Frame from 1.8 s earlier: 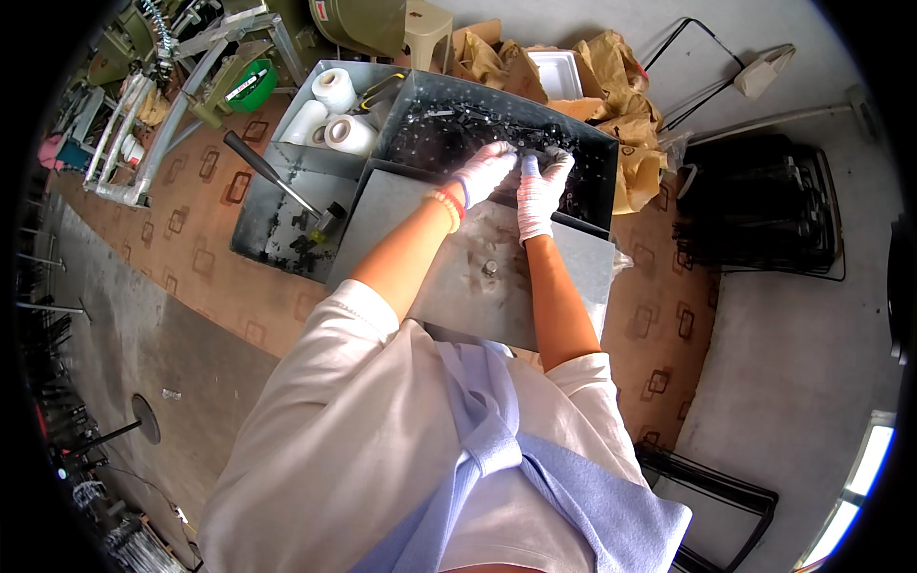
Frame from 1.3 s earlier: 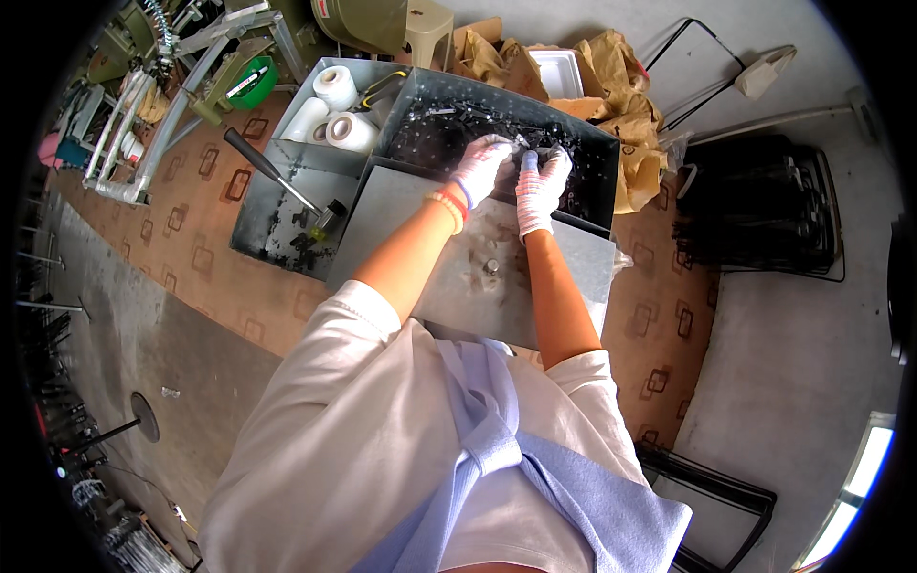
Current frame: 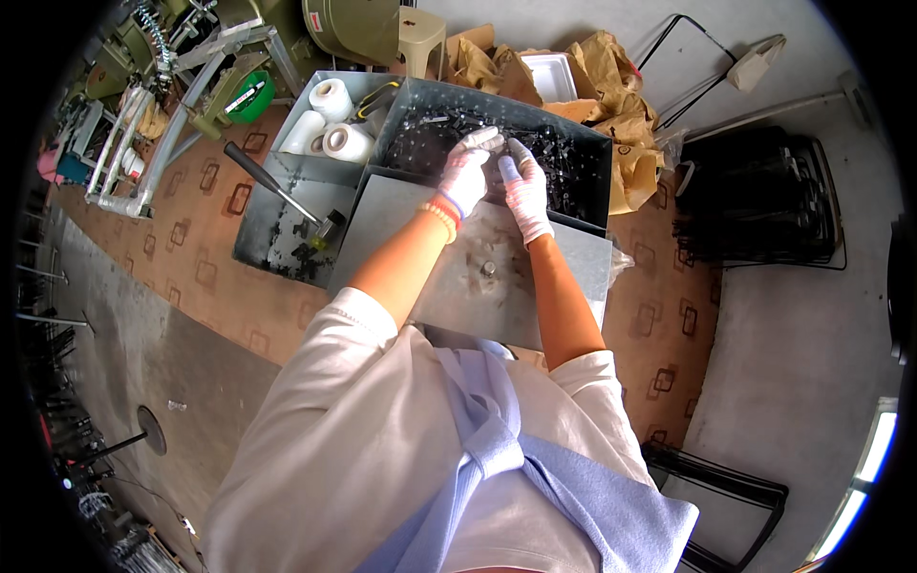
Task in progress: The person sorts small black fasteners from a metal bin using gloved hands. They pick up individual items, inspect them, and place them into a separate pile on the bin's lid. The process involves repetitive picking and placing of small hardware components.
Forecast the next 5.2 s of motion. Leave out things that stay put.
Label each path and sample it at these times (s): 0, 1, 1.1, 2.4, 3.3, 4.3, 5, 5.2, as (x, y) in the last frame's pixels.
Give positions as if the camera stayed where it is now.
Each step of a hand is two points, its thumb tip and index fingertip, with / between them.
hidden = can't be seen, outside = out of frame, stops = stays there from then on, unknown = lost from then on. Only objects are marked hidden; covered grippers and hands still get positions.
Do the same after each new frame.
handful of small black fasteners: (500, 150) (553, 147) (562, 146) (555, 147) (556, 165) (485, 149) stops
left hand: (488, 149)/(494, 130) (486, 148)/(488, 131) (485, 149)/(488, 133) (488, 148)/(491, 138) (488, 148)/(490, 139) (467, 128)/(481, 124) stops
right hand: (501, 162)/(509, 140) (544, 155)/(549, 137) (555, 155)/(558, 140) (552, 137)/(553, 134) (545, 163)/(550, 149) (490, 148)/(485, 137) (513, 107)/(486, 114) (545, 105)/(516, 104)

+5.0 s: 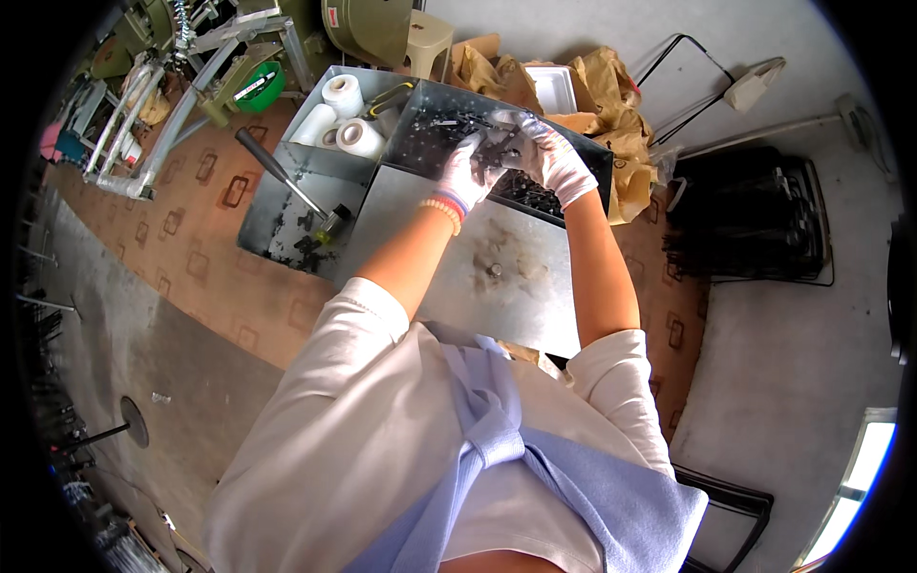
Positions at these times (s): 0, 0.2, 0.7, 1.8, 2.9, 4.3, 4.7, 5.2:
handful of small black fasteners: (496, 148) (497, 154) (508, 162) (513, 169) (504, 169) (508, 171) (523, 170) (535, 180)
left hand: (478, 132)/(488, 136) (483, 136)/(490, 137) (495, 141)/(508, 143) (509, 153)/(513, 145) (489, 143)/(500, 144) (495, 144)/(504, 145) (503, 152)/(508, 147) (480, 143)/(477, 129)
right hand: (528, 116)/(501, 121) (558, 117)/(530, 114) (553, 140)/(551, 130) (530, 164)/(527, 156) (531, 173)/(531, 167) (533, 171)/(536, 167) (540, 175)/(546, 170) (540, 175)/(544, 173)

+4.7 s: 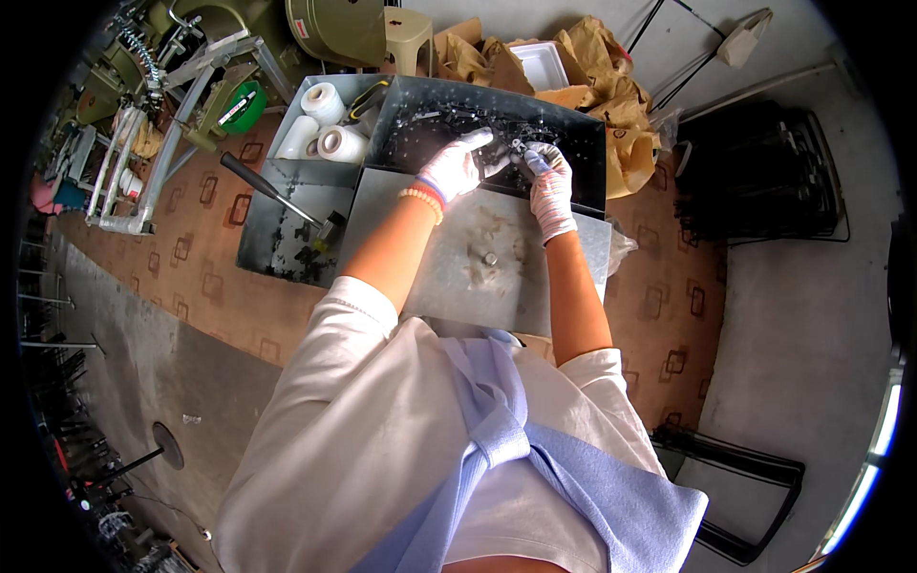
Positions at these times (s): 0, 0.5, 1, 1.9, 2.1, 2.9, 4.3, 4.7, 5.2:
left hand: (486, 136)/(491, 130) (461, 130)/(457, 116) (473, 135)/(480, 122) (493, 149)/(507, 136) (489, 143)/(500, 132) (498, 139)/(508, 144) (486, 127)/(490, 132) (474, 123)/(488, 127) (475, 123)/(490, 127)
right hand: (528, 154)/(533, 148) (527, 154)/(531, 152) (527, 155)/(529, 155) (503, 167)/(501, 144) (503, 163)/(503, 142) (515, 148)/(511, 161) (503, 158)/(503, 159) (509, 153)/(508, 153) (504, 159)/(504, 156)

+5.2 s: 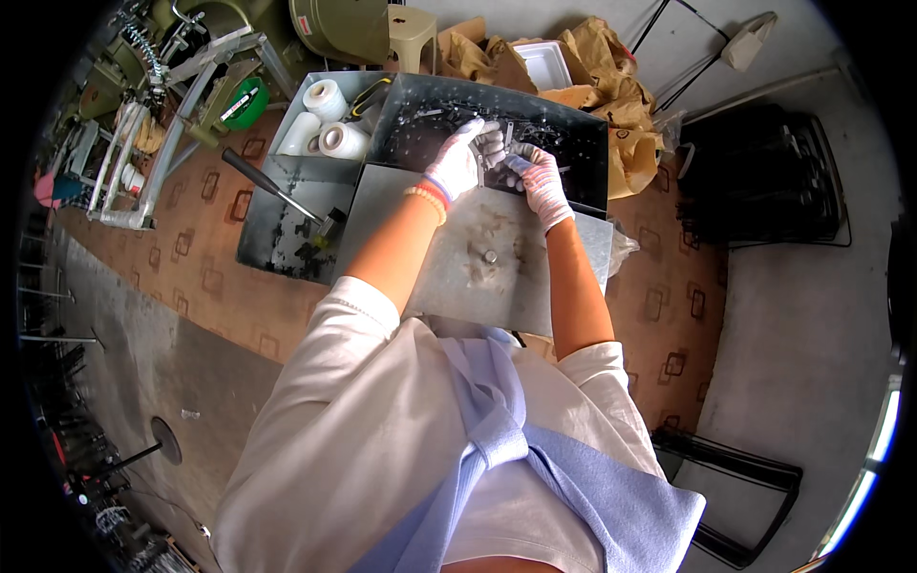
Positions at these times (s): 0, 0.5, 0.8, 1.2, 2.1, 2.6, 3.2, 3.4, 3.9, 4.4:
handful of small black fasteners: (502, 150) (477, 148) (483, 148) (480, 146) (487, 153) (480, 150) (484, 149) (507, 153) (518, 151) (518, 150)
left hand: (478, 122)/(494, 126) (459, 120)/(488, 120) (470, 122)/(497, 126) (469, 122)/(491, 122) (479, 127)/(495, 121) (468, 122)/(489, 119) (464, 122)/(485, 116) (480, 129)/(495, 121) (497, 143)/(507, 129) (496, 137)/(508, 130)
right hand: (507, 158)/(507, 155) (506, 153)/(513, 150) (492, 166)/(493, 163) (509, 154)/(514, 153) (499, 169)/(492, 152) (513, 155)/(515, 144) (498, 165)/(499, 152) (519, 154)/(517, 146) (525, 154)/(529, 145) (522, 156)/(531, 144)

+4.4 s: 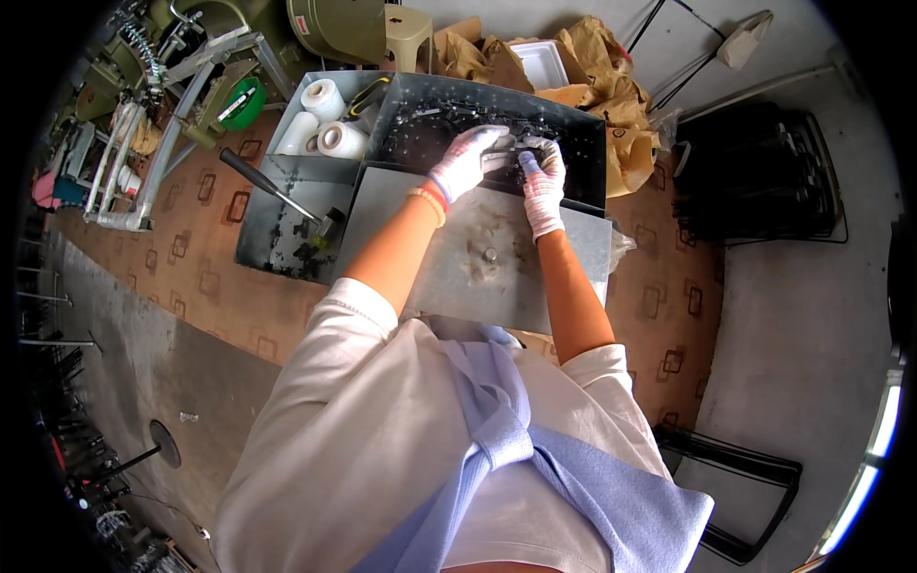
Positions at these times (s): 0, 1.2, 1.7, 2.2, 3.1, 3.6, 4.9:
handful of small black fasteners: (516, 149) (524, 151) (514, 149) (494, 141) hidden hidden hidden
left hand: (493, 135)/(505, 129) (505, 163)/(526, 145) (498, 152)/(509, 133) (488, 145)/(490, 120) (377, 143)/(387, 130) (385, 178)/(392, 172) (466, 141)/(492, 148)
right hand: (519, 154)/(528, 143) (531, 153)/(541, 133) (532, 156)/(551, 127) (529, 153)/(545, 127) (498, 145)/(496, 128) (397, 153)/(403, 115) (518, 112)/(520, 110)

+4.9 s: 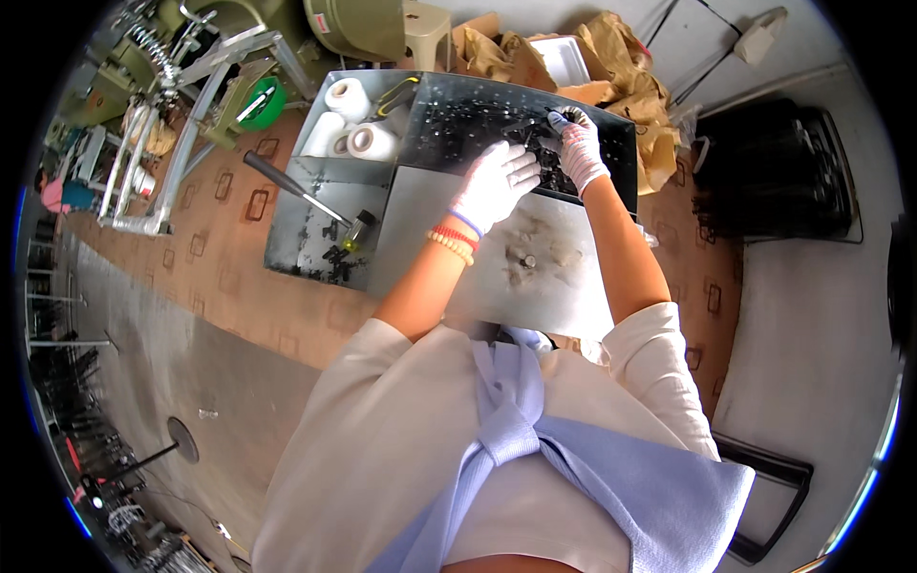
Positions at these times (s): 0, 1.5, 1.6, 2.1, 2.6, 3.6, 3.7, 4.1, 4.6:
left hand: (500, 144)/(525, 151) (537, 150)/(548, 141) (536, 150)/(547, 139) (531, 147)/(539, 128) (522, 139)/(524, 120) (535, 142)/(529, 119) (543, 153)/(545, 130) (545, 153)/(550, 152) (534, 146)/(541, 138)
right hand: (550, 114)/(552, 112) (560, 144)/(569, 130) (559, 145)/(567, 134) (562, 142)/(565, 136) (549, 149)/(553, 140) (595, 150)/(590, 143) (598, 152)/(590, 144) (598, 150)/(588, 138) (594, 145)/(575, 139)

